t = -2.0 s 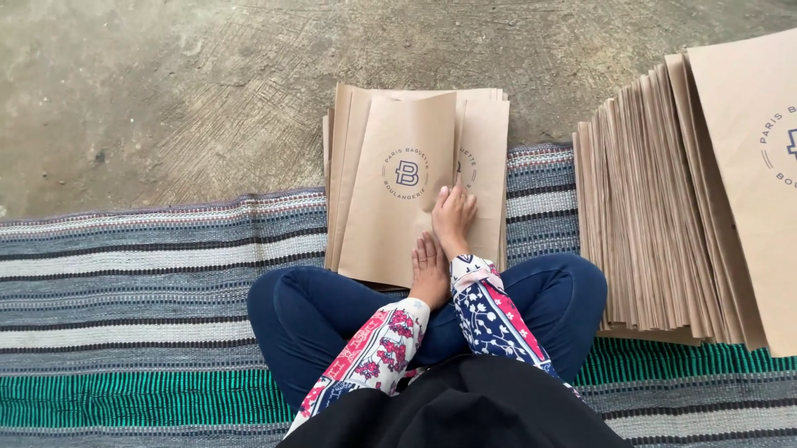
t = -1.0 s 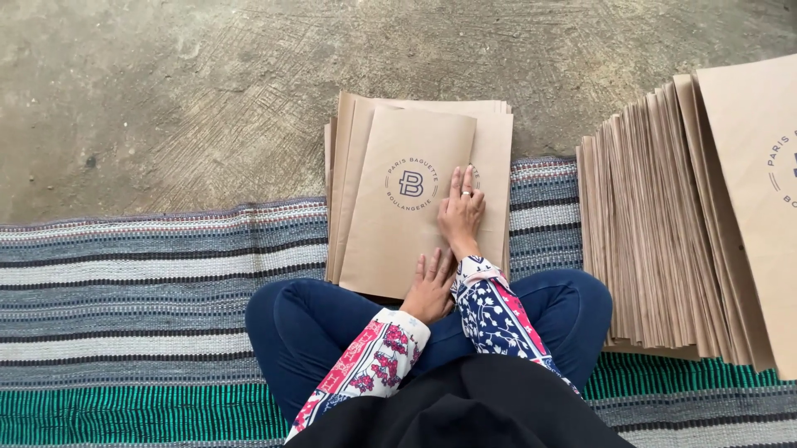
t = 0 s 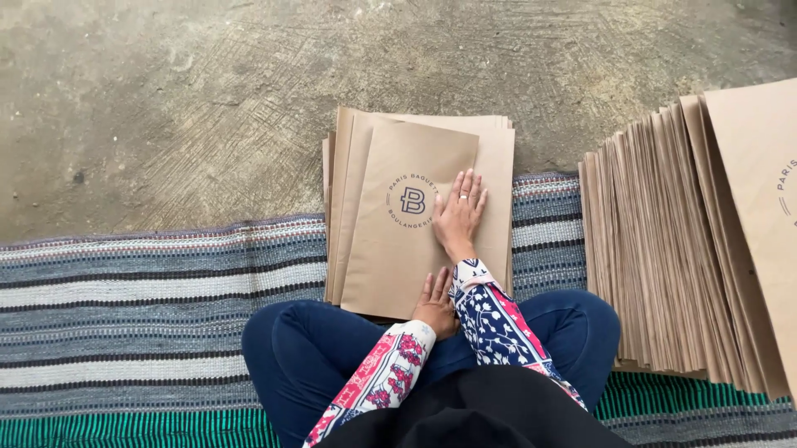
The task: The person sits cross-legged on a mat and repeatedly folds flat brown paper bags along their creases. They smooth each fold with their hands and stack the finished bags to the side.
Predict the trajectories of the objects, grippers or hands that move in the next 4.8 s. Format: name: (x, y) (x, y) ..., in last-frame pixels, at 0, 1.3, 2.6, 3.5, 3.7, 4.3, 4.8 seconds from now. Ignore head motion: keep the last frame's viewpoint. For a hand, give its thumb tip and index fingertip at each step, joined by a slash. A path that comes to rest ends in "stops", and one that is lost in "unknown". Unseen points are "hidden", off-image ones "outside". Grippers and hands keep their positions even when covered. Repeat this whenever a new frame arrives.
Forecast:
left hand: (460, 320)/(462, 283) (465, 319)/(464, 284) (467, 324)/(463, 290) (465, 325)/(463, 284) (466, 319)/(464, 278) (465, 324)/(457, 290) (463, 328)/(451, 311)
right hand: (437, 198)/(460, 173) (429, 167)/(465, 143) (428, 188)/(440, 164) (436, 168)/(451, 143) (440, 144)/(458, 118) (416, 209)/(432, 178) (417, 260)/(422, 233)

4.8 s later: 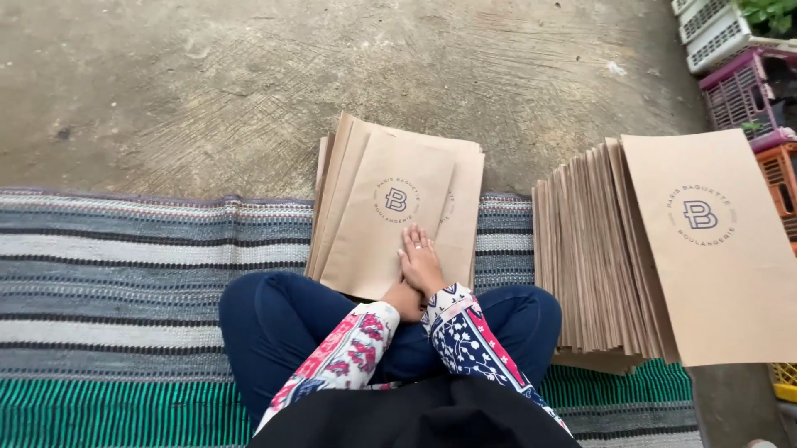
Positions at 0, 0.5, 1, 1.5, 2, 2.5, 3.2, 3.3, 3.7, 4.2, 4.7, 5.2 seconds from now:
brown paper bag with logo: (390, 214) (389, 207) (397, 200) (397, 199) (399, 198) (396, 199) (401, 203) (409, 194) (589, 179) (682, 236) (661, 235) (679, 235)
left hand: (436, 311)/(424, 299) (400, 282)/(405, 268) (389, 271)/(363, 243) (388, 270)/(363, 242) (389, 271)/(364, 242) (391, 271)/(362, 237) (355, 248)/(357, 244) (366, 251)/(365, 244) (548, 281)/(546, 262) (702, 325)/(663, 308) (668, 324)/(640, 302) (695, 326)/(656, 305)
right hand: (398, 251)/(404, 229) (406, 240)/(401, 215) (415, 226)/(410, 199) (412, 236)/(425, 214) (416, 240)/(440, 221) (436, 243)/(440, 223) (456, 245)/(455, 245) (472, 243)/(470, 242) (714, 247)/(710, 245) (782, 289)/(780, 289) (751, 294)/(744, 288) (791, 305)/(791, 290)

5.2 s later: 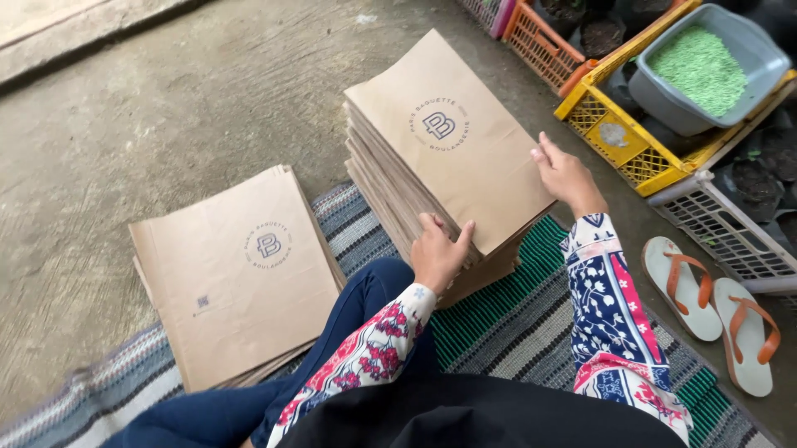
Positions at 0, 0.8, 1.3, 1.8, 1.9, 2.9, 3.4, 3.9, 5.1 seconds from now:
brown paper bag with logo: (235, 276) (235, 276) (235, 276) (203, 302) (202, 307) (183, 304) (158, 313) (127, 336) (141, 312)
left hand: (475, 225)/(443, 226) (406, 264)/(380, 265) (223, 364)/(207, 359) (210, 367)/(193, 370) (209, 368)/(197, 371) (249, 368)/(229, 347) (223, 364)/(213, 357) (206, 369)/(169, 366) (282, 329)/(287, 319)
right hand: (539, 153)/(543, 136) (574, 155)/(589, 128) (291, 320)/(301, 287) (322, 276)/(340, 257) (319, 277)/(335, 258) (288, 347)/(260, 312) (271, 326)/(256, 324) (263, 315)/(226, 319) (171, 337)/(200, 283)

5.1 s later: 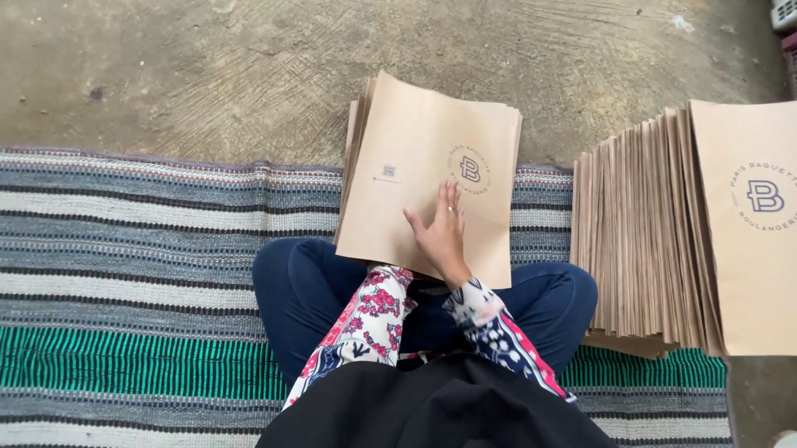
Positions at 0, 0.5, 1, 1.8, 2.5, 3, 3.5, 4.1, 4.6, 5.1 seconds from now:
brown paper bag with logo: (431, 183) (438, 187) (434, 193) (436, 189) (435, 193) (436, 196) (436, 192) (432, 192) (418, 186) (411, 184)
left hand: (432, 255)/(438, 249) (416, 275)/(426, 263) (401, 258)/(414, 251) (406, 260)/(385, 262) (426, 274)/(406, 228) (426, 293)/(399, 277) (417, 289)/(391, 283) (413, 256)/(409, 259) (410, 251)/(413, 237) (392, 252)/(408, 242)
right hand: (404, 211)/(444, 182) (406, 206)/(454, 184) (403, 242)/(437, 217) (407, 234)/(433, 210) (415, 239)/(429, 217) (420, 279)/(429, 230) (414, 284)/(398, 254) (425, 270)/(412, 248) (427, 191)/(416, 172) (401, 46)/(399, 59)

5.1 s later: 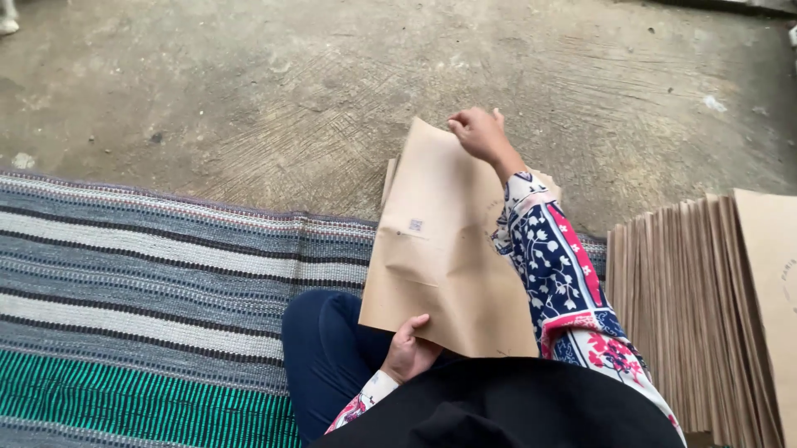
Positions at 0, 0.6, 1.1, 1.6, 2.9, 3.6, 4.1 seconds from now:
brown paper bag with logo: (451, 249) (451, 270) (454, 272) (457, 265) (457, 259) (456, 260) (461, 264)
left hand: (427, 316)/(444, 306) (416, 329)/(430, 320) (417, 345)/(423, 351) (434, 349)/(435, 340) (445, 340)/(441, 333) (454, 295)/(420, 249) (452, 298)/(432, 254)
right hand: (450, 119)/(445, 129) (478, 178)/(483, 178) (475, 164)/(486, 176) (464, 159)/(471, 166) (472, 161)/(482, 153) (460, 165)/(475, 150) (444, 228)/(469, 209)

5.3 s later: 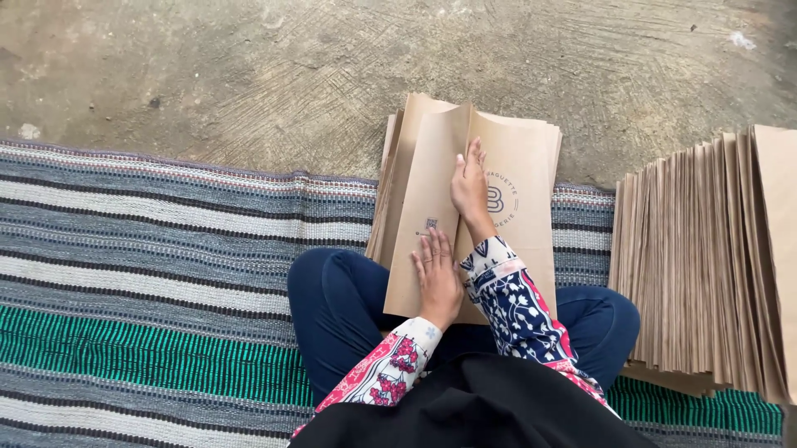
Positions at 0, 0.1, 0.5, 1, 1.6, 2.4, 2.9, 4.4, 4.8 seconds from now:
left hand: (454, 263)/(443, 231) (454, 262)/(443, 230) (457, 263)/(445, 232) (455, 263)/(443, 232) (458, 294)/(431, 261) (451, 287)/(437, 256) (449, 288)/(435, 250) (434, 245)/(411, 228) (433, 241)/(417, 214)
right hand: (461, 157)/(477, 137) (462, 155)/(476, 135) (466, 132)/(477, 119) (458, 145)/(476, 125) (463, 173)/(474, 154) (447, 215)/(472, 193) (439, 236)/(466, 210) (444, 246)/(462, 218) (435, 244)/(456, 216)

